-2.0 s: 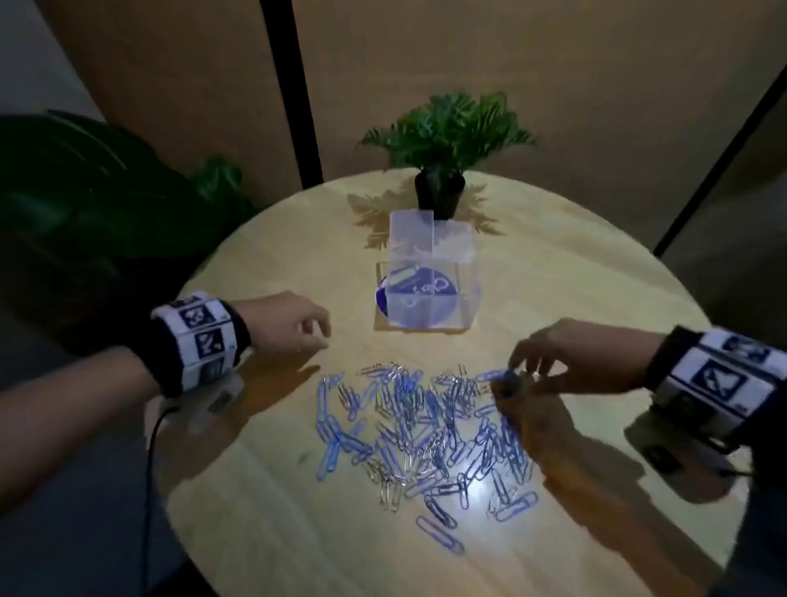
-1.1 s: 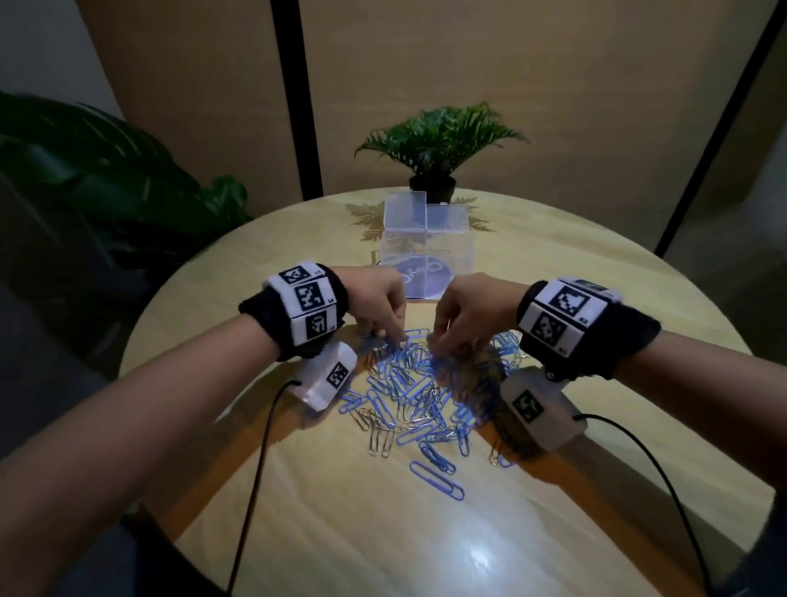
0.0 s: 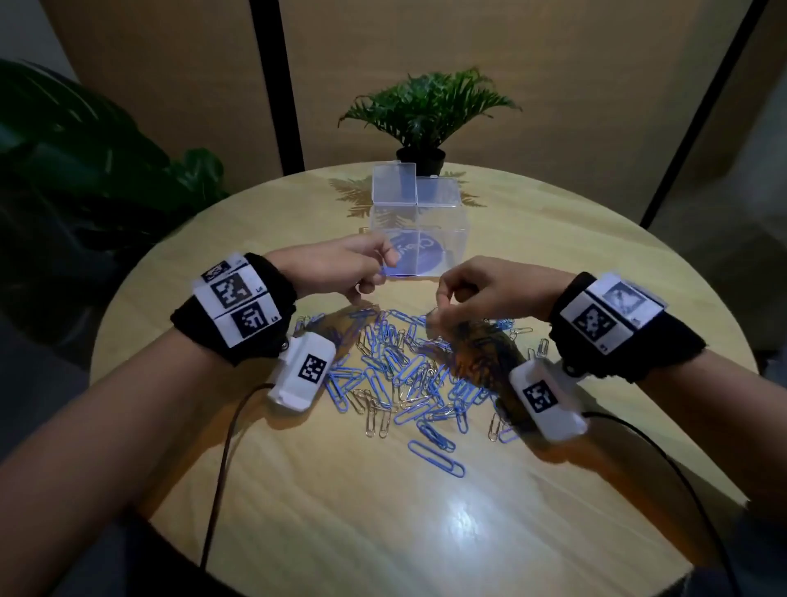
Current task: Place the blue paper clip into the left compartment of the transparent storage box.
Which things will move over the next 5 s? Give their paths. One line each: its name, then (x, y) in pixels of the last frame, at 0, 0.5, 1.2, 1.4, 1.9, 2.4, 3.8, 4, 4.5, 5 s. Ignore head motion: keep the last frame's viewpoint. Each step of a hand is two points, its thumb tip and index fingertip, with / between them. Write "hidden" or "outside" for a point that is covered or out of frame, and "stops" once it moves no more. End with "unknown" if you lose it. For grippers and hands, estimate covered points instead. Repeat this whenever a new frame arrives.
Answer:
small bunch of blue paper clips: (390, 261) (383, 276) (375, 295) (376, 280) (389, 222) hidden hidden hidden hidden hidden
blue paper clip: hidden hidden (436, 302) (429, 274) (415, 208) hidden hidden hidden hidden hidden
small bunch of blue paper clips: hidden hidden hidden hidden hidden hidden (457, 269) (443, 259) (449, 286) (456, 313)
small bunch of blue paper clips: hidden hidden hidden hidden hidden hidden (483, 324) (487, 301) (544, 280) hidden
left hand: (375, 276)/(392, 267) (399, 326)/(367, 315) (373, 292)/(354, 298) (373, 272)/(366, 282) (383, 213)/(380, 215) (373, 240)/(373, 242) (461, 257)/(466, 273) (445, 250)/(453, 258) (499, 375)/(479, 352) (472, 358)/(467, 347)
right hand: (423, 318)/(446, 316) (399, 317)/(405, 308) (426, 274)/(435, 276) (425, 274)/(429, 275) (417, 196)/(416, 210) (403, 190)/(400, 192) (486, 324)/(494, 321) (500, 309)/(482, 302) (512, 259)/(536, 269) (507, 381)/(485, 355)

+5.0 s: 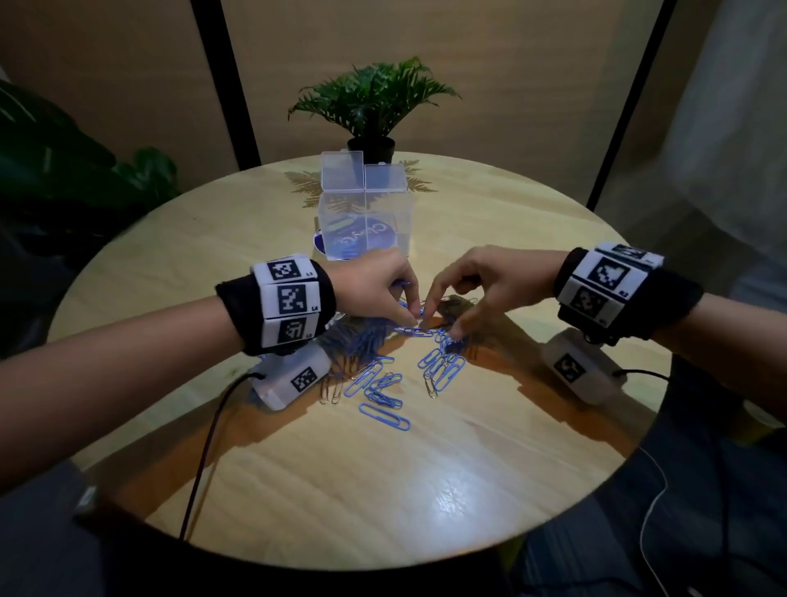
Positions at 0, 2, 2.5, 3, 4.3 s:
left hand: (418, 327)/(413, 318) (302, 203)/(310, 207) (318, 365)/(340, 341) (330, 341)/(330, 337) (332, 319)/(345, 319)

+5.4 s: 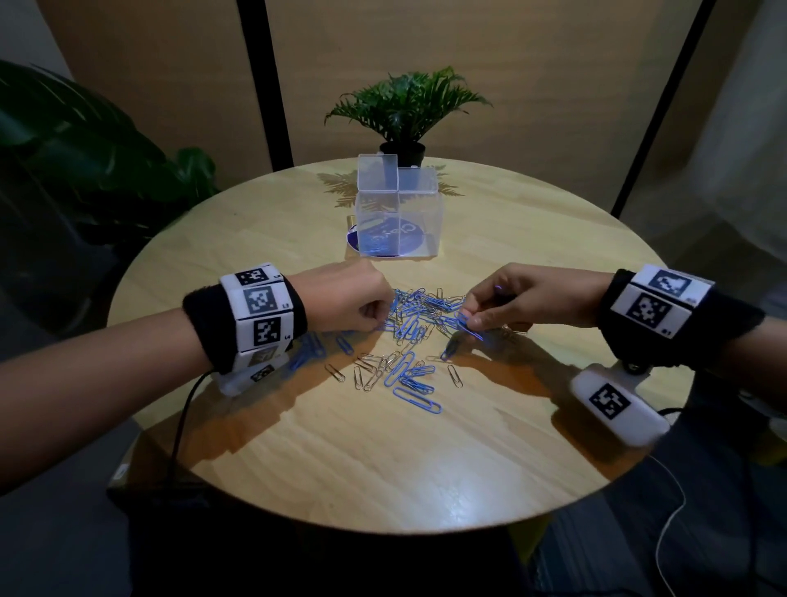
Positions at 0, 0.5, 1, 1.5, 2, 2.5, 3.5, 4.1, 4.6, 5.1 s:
small bunch of blue paper clips: (467, 327) (492, 276) (494, 282) (476, 320) (467, 281) (457, 238) (382, 174) hidden hidden hidden
small bunch of blue paper clips: hidden hidden hidden hidden hidden hidden (312, 341) (295, 351) (345, 158) (385, 186)
small bunch of blue paper clips: hidden hidden hidden hidden hidden hidden hidden hidden (408, 325) (473, 305)
left hand: (371, 320)/(375, 325) (388, 294)/(392, 297) (376, 339)/(374, 324) (376, 332)/(378, 331) (377, 338)/(385, 334) (378, 333)/(369, 331) (293, 380)/(346, 333) (317, 345)/(304, 342) (351, 142)/(335, 164) (385, 168)/(378, 183)
right hand: (468, 328)/(474, 337) (480, 277)/(480, 272) (462, 271)/(477, 284) (454, 355)/(451, 340) (450, 320)/(470, 328) (457, 243)/(455, 254) (387, 180)/(401, 203) (365, 187)/(362, 178) (432, 320)/(421, 320) (453, 318)/(440, 325)

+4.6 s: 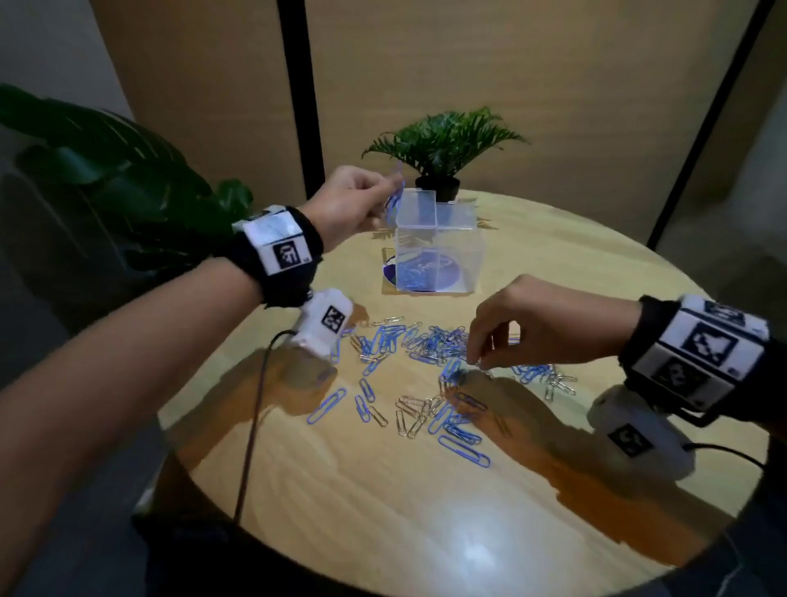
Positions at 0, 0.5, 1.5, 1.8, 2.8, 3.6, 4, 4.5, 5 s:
small bunch of blue paper clips: (393, 199) (427, 223) hidden hidden hidden hidden hidden hidden hidden
small bunch of blue paper clips: (455, 370) (523, 351) (536, 361) (531, 359) (555, 326) (560, 305) (562, 294) hidden hidden
small bunch of blue paper clips: hidden hidden hidden hidden hidden (486, 356) (480, 344) (472, 328) (421, 318)
left hand: (399, 184)/(384, 206) (426, 205)/(421, 220) (416, 212)/(434, 215) (470, 353)/(502, 355) (510, 369)/(513, 362) (499, 390)/(494, 371) (497, 372)/(488, 377) (469, 325)/(469, 329) (441, 312)/(446, 325)
right hand: (481, 366)/(470, 366) (502, 364)/(487, 370) (562, 363)/(551, 356) (558, 363)/(534, 352) (558, 335)/(548, 341) (533, 372)/(527, 362) (564, 295)/(561, 306) (525, 309)/(546, 324) (483, 364)/(483, 351)

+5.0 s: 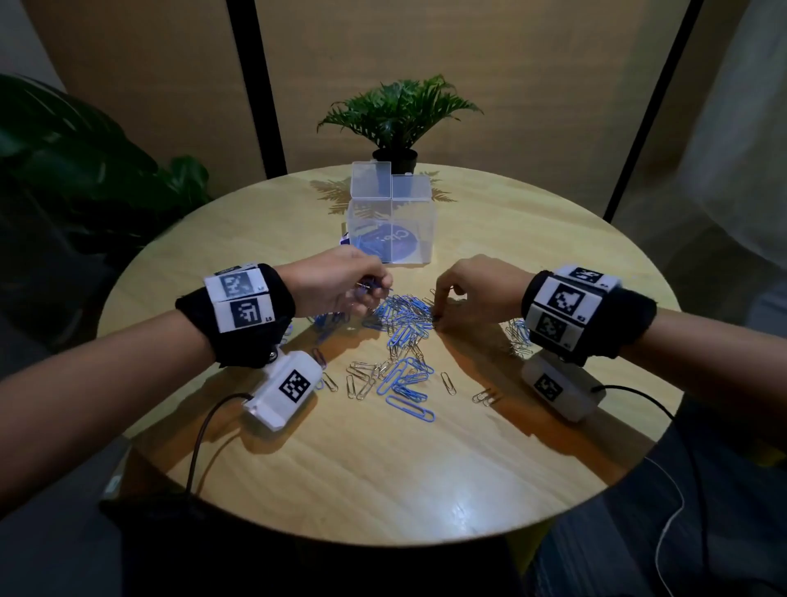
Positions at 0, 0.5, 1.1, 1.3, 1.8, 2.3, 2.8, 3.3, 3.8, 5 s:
small bunch of blue paper clips: hidden hidden hidden (415, 308) (417, 271) (409, 223) hidden hidden hidden hidden
small bunch of blue paper clips: hidden hidden hidden hidden hidden hidden hidden hidden (283, 325) (305, 337)
small bunch of blue paper clips: hidden hidden hidden hidden hidden hidden (344, 304) (344, 304) (344, 308) (357, 320)
left hand: (388, 279)/(391, 291) (357, 262)/(359, 261) (386, 311)/(366, 312) (374, 299)/(361, 308) (377, 285)/(376, 294) (363, 179)/(365, 202) (316, 178)/(332, 178) (283, 346)/(313, 296) (303, 324)/(311, 307) (301, 346)/(296, 334)
right hand: (432, 328)/(433, 316) (434, 252)/(452, 255) (416, 272)/(430, 274) (412, 309)/(435, 296) (416, 282)/(427, 288) (406, 219)/(410, 233) (372, 211)/(397, 199) (348, 254)/(341, 252) (349, 303)/(343, 296) (360, 313)/(353, 307)

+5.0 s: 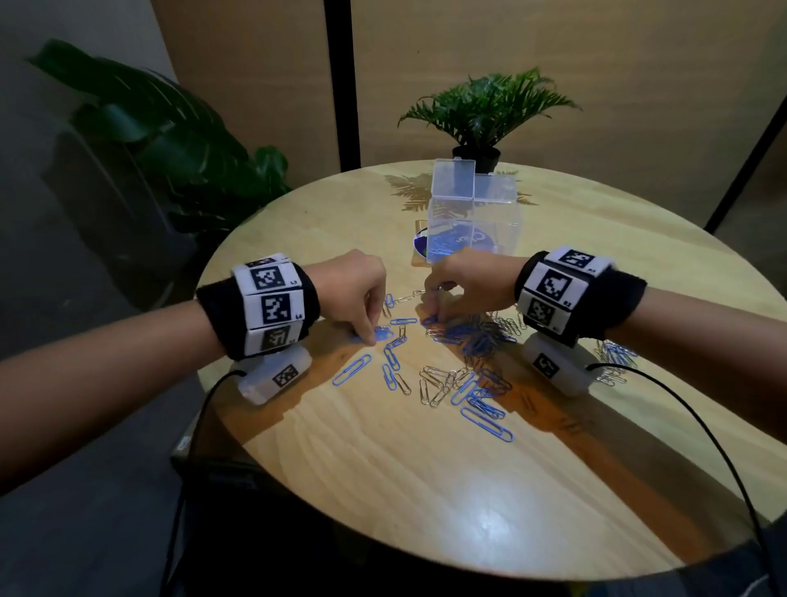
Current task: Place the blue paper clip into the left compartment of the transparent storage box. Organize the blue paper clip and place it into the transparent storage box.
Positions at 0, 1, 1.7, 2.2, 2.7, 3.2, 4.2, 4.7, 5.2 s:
large blue paper clip: (352, 369) (352, 369) (352, 369) (352, 369) (352, 369) (360, 367) (370, 362) stops
small bunch of blue paper clips: (379, 334) (371, 300) hidden hidden hidden hidden hidden hidden hidden
small bunch of blue paper clips: (430, 321) (444, 280) hidden hidden hidden hidden hidden hidden hidden
left hand: (375, 342)/(371, 329) (378, 289)/(376, 297) (446, 202)/(443, 189) (349, 331)/(341, 310) (342, 332)/(340, 339) (359, 381)/(355, 357) (376, 386)/(388, 356) (396, 385)/(396, 315) (382, 386)/(384, 313)
right hand: (435, 315)/(427, 308) (434, 273)/(445, 283) (459, 183)/(471, 185) (418, 323)/(393, 333) (404, 315)/(406, 317) (390, 354)/(412, 332) (421, 347)/(394, 332) (431, 346)/(404, 339) (421, 310)/(406, 295)

